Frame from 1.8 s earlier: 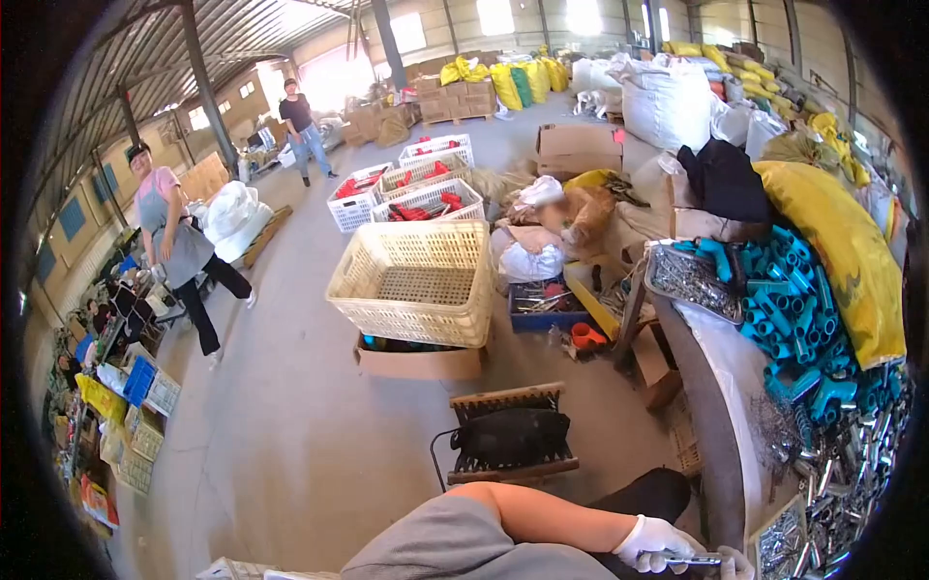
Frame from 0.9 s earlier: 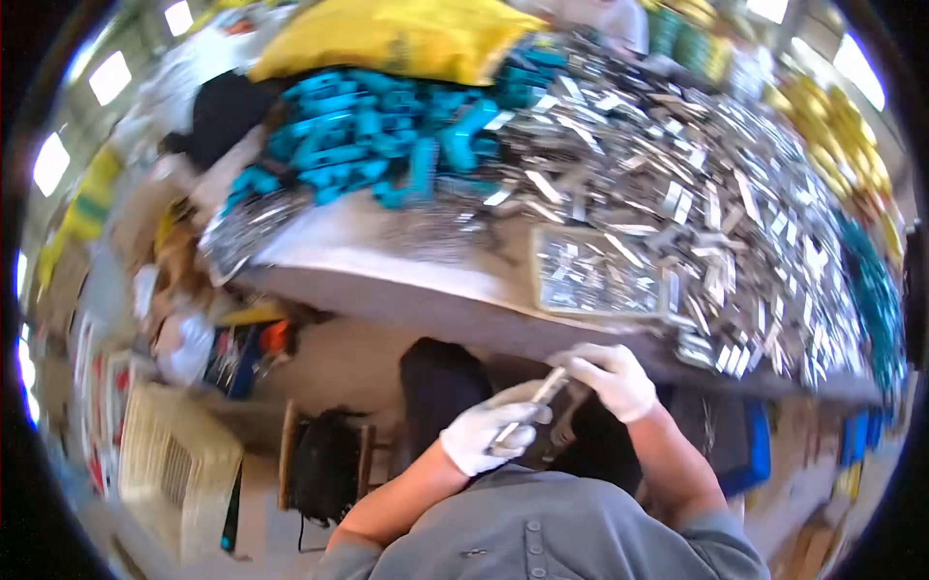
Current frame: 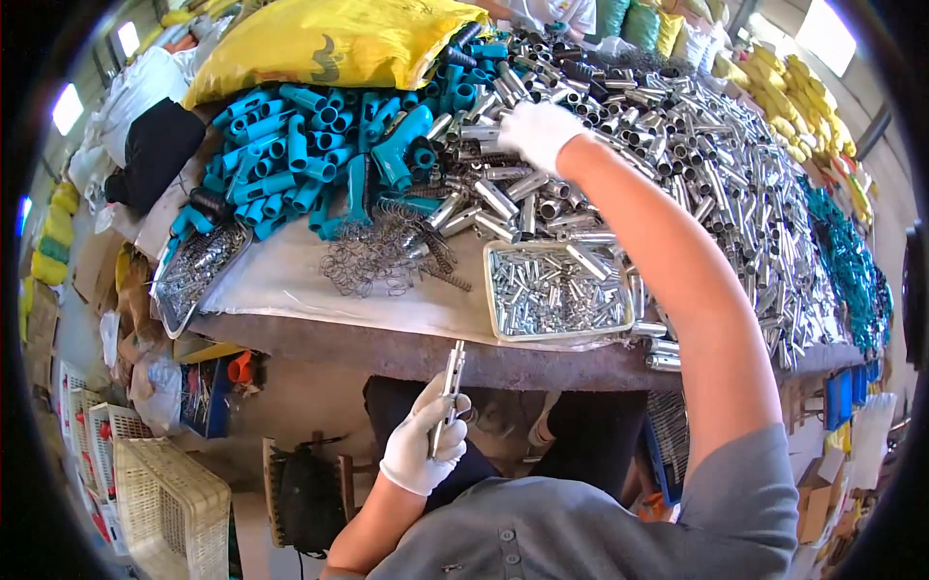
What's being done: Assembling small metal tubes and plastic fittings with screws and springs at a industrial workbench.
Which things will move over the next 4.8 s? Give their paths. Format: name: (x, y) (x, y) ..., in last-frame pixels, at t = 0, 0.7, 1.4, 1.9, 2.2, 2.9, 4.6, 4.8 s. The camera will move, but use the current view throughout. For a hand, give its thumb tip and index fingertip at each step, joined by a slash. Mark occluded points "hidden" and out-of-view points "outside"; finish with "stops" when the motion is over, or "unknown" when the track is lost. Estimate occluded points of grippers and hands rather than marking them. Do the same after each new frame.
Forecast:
slotted steel tube assembly: (447, 394) (458, 379) (448, 387) (511, 391) (563, 411) (590, 427) (509, 393) (465, 377)
dark coil spring: hidden hidden hidden (629, 294) hidden hidden hidden (548, 244)
left hand: (443, 402)/(455, 372) (446, 392)/(454, 357) (440, 397)/(450, 365) (503, 388)/(521, 364) (556, 410)/(573, 395) (584, 430)/(590, 422) (501, 402)/(513, 391) (456, 387)/(464, 376)
right hand: (519, 141)/(515, 140) (633, 112)/(636, 104) (587, 130)/(593, 137) (634, 302)/(622, 291) (665, 366)/(658, 354) (686, 482)/(697, 446) (724, 427)/(713, 417) (536, 256)/(526, 243)

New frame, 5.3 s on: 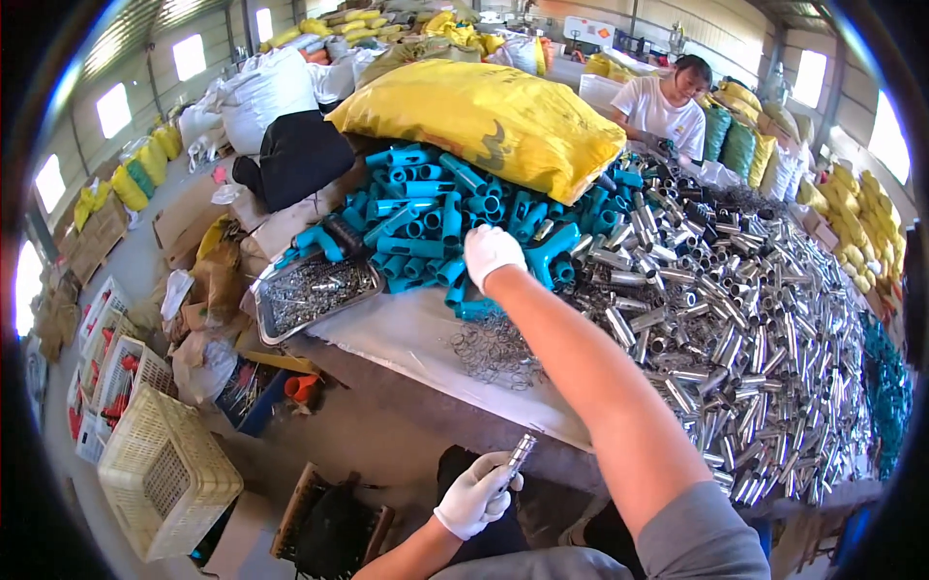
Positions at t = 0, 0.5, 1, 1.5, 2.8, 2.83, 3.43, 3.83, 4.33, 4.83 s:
slotted steel tube assembly: (514, 461) (547, 465) (573, 521) (565, 541) (603, 510) (602, 507) (607, 487) (589, 502) (566, 520) (541, 538)
teal slotted plastic housing: hidden (645, 401) (638, 491) (622, 527) (596, 516) (596, 512) (601, 493) (602, 489) (591, 486) (551, 475)
left hand: (504, 470)/(512, 461) (531, 471)/(548, 465) (580, 515)/(598, 506) (591, 518)/(599, 521) (590, 516)/(599, 511) (586, 511)/(597, 506) (591, 493)/(605, 491) (598, 501)/(592, 483) (591, 513)/(575, 487) (546, 476)/(559, 474)
right hand: (477, 249)/(480, 243) (633, 409)/(626, 395) (654, 490)/(650, 454) (652, 499)/(631, 511) (663, 450)/(656, 440) (674, 431)/(670, 420) (624, 502)/(624, 496) (608, 509)/(614, 500) (593, 501)/(585, 490) (629, 428)/(631, 423)

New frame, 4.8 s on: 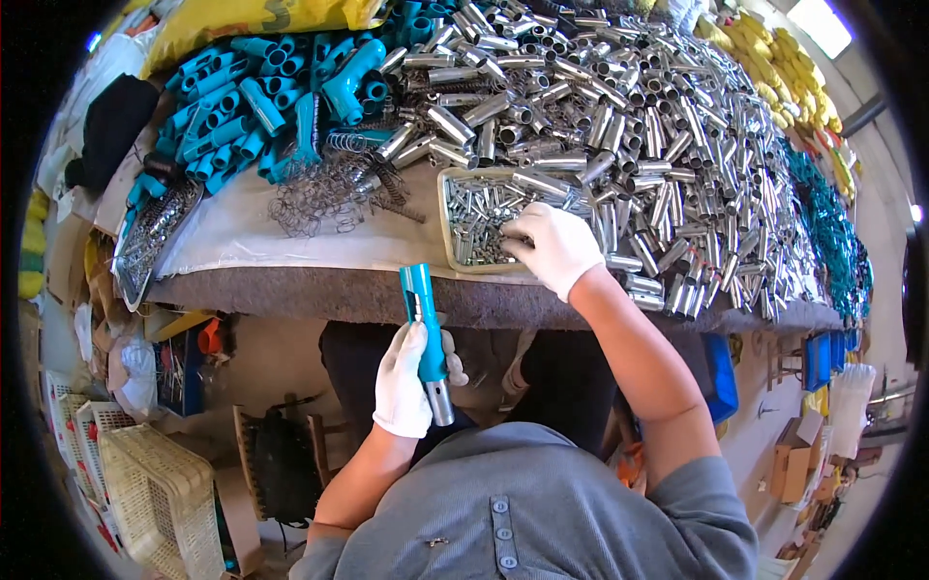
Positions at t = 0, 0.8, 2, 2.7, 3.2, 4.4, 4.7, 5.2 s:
slotted steel tube assembly: (440, 403) (460, 405) (455, 407) (456, 416) (457, 412) (401, 315) (371, 320) hidden
teal slotted plastic housing: (424, 322) (476, 323) (452, 312) (470, 314) (455, 318) (355, 245) (319, 250) (339, 242)
left hand: (415, 324)/(437, 319) (467, 330)/(475, 324) (424, 303)/(459, 308) (449, 305)/(493, 312) (422, 309)/(477, 314) (338, 245)/(355, 238) (303, 248)/(335, 252) (316, 241)/(355, 262)
right hand: (509, 244)/(511, 238) (489, 334)/(494, 334) (524, 242)/(525, 233) (490, 326)/(486, 319) (490, 331)/(482, 322) (544, 16)/outside (536, 18)/outside (763, 179)/(768, 184)

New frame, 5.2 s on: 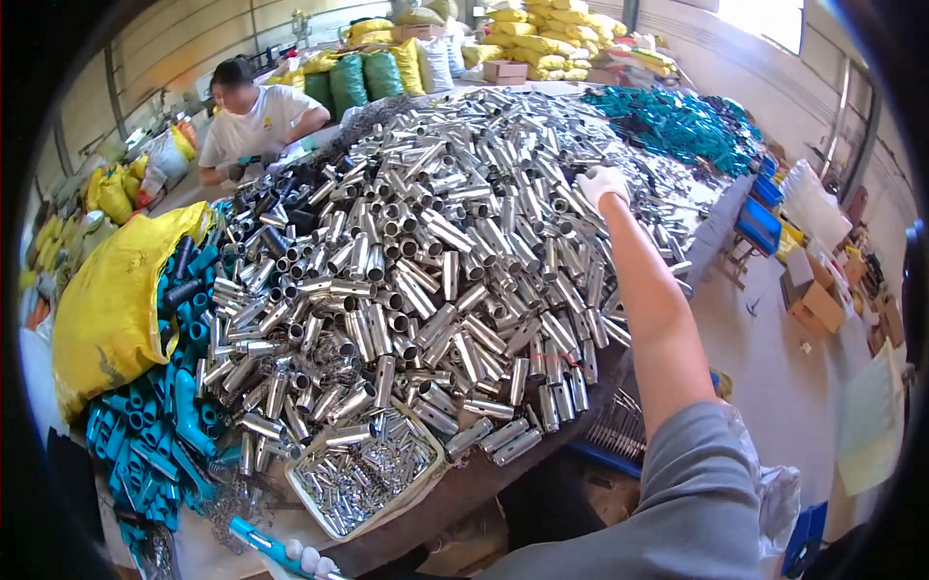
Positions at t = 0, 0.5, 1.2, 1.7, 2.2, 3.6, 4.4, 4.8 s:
teal slotted plastic housing: (266, 544) (337, 536) (321, 549) (307, 540) (318, 535) (273, 531) outside outside
smooth black sleeve: hidden (522, 165) (331, 565) (319, 557) (330, 552) (288, 546) outside outside
teal pistol-grip handle: (189, 413) (189, 413) (189, 413) (189, 413) (189, 413) hidden (419, 555) outside
left hand: (252, 550)/(285, 552) (350, 555)/(337, 540) (351, 579)/(325, 552) (339, 563)/(333, 560) (355, 562)/(335, 552) (308, 549)/(305, 548) outside outside
right hand: (578, 177)/(588, 174) (549, 156)/(541, 153) (292, 541)/(286, 531) (280, 446)/(281, 435) (276, 438)/(271, 427) (198, 416)/(175, 412) (450, 572)/(424, 544) outside

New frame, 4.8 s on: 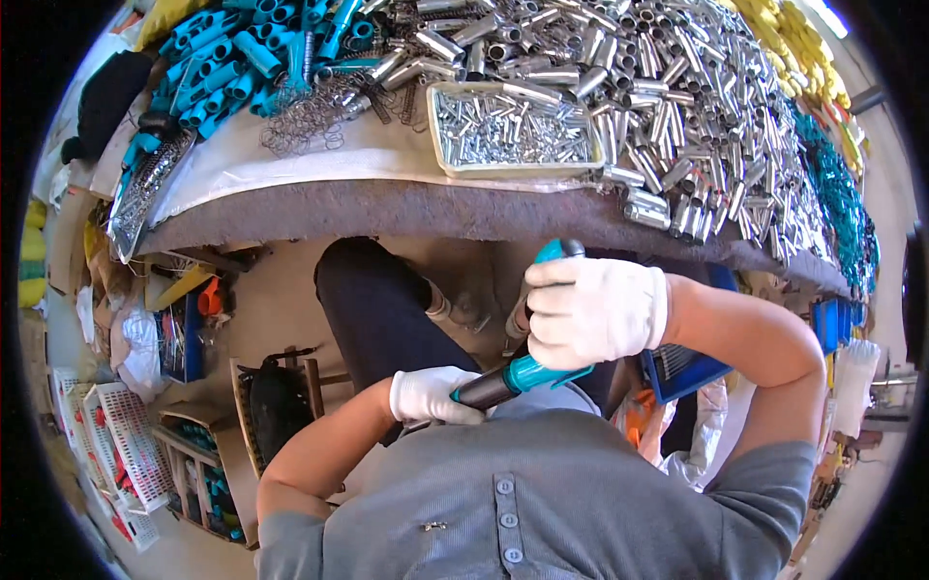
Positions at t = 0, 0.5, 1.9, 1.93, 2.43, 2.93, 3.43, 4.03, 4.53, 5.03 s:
slotted steel tube assembly: hidden hidden hidden hidden (335, 243) (360, 114) (446, 184) (524, 224) (511, 243) (405, 172)
teal slotted plastic housing: (460, 394) (423, 327) (413, 298) (422, 305) (410, 240) (397, 161) (462, 242) (499, 268) (473, 261) (421, 209)
smooth black sleeve: (486, 390) (446, 309) (432, 284) (441, 289) (491, 251) (437, 219) (475, 292) hidden hidden (433, 245)
teal pistol-grip handle: (544, 362) (542, 272) (547, 254) (557, 259) (587, 269) (504, 272) (503, 328) (478, 322) (388, 258) (441, 245)
stepped steel nozzle: hidden hidden hidden hidden hidden hidden hidden (615, 159) (550, 210) (396, 149)
left hand: (481, 429)/(482, 418) (448, 326)/(430, 304) (442, 299)/(432, 271) (453, 303)/(442, 277) (442, 237)/(447, 225) (378, 157)/(415, 138) (443, 224)/(466, 206) (515, 260)/(517, 239) (503, 275)/(503, 240) (407, 196)/(426, 196)
right hand: (558, 346)/(556, 341) (592, 318)/(557, 248) (620, 275)/(574, 235) (619, 272)/(583, 218) (566, 242)/(534, 243) (600, 194)/(600, 170) (644, 133)/(649, 123) (616, 178)/(608, 138) (559, 225)/(537, 203) outside

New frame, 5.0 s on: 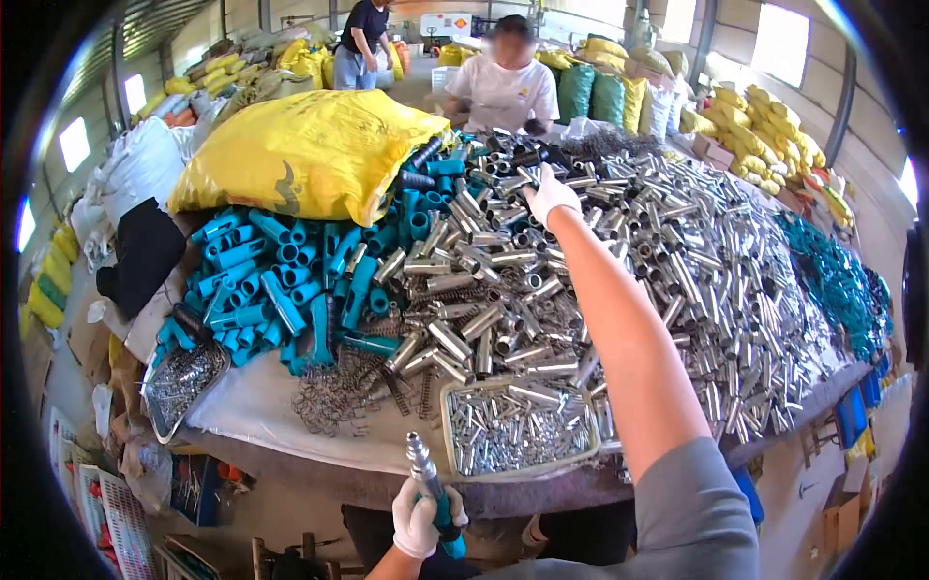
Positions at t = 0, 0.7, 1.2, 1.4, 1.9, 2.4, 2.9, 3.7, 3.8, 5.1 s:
slotted steel tube assembly: (424, 470) (496, 507) (516, 565) (522, 569) (525, 572) hidden hidden hidden hidden hidden
teal slotted plastic housing: (438, 502) (471, 533) (496, 571) (502, 576) (504, 577) (502, 572) (440, 557) hidden hidden hidden
smooth black sleeve: (449, 531) hidden hidden hidden hidden hidden (481, 568) hidden hidden hidden
teal pistol-grip handle: (454, 548) outside (412, 579) outside outside outside outside (532, 562) (531, 562) hidden
stepped steel nozzle: (415, 448) (516, 478) (586, 532) (593, 538) (597, 543) (582, 524) hidden hidden hidden hidden
ribbed black grip sleeve: hidden (562, 464) (551, 560) (556, 565) (563, 563) (549, 552) (407, 546) (497, 526) (496, 526) hidden
left hand: (427, 498)/(443, 485) (484, 531)/(496, 510) (520, 576)/(521, 559) outside/(531, 565) outside/(530, 567) (522, 568)/(519, 548) (376, 503)/(384, 508) (514, 524)/(509, 535) (514, 523)/(510, 535) (516, 505)/(509, 490)
right hand: (525, 191)/(546, 169) (581, 473)/(563, 451) (572, 559)/(547, 506) (581, 557)/(561, 512) (587, 552)/(566, 513) (592, 547)/(563, 493) outside/(535, 566) (534, 575)/(539, 555) (534, 574)/(540, 553) (507, 541)/(512, 529)

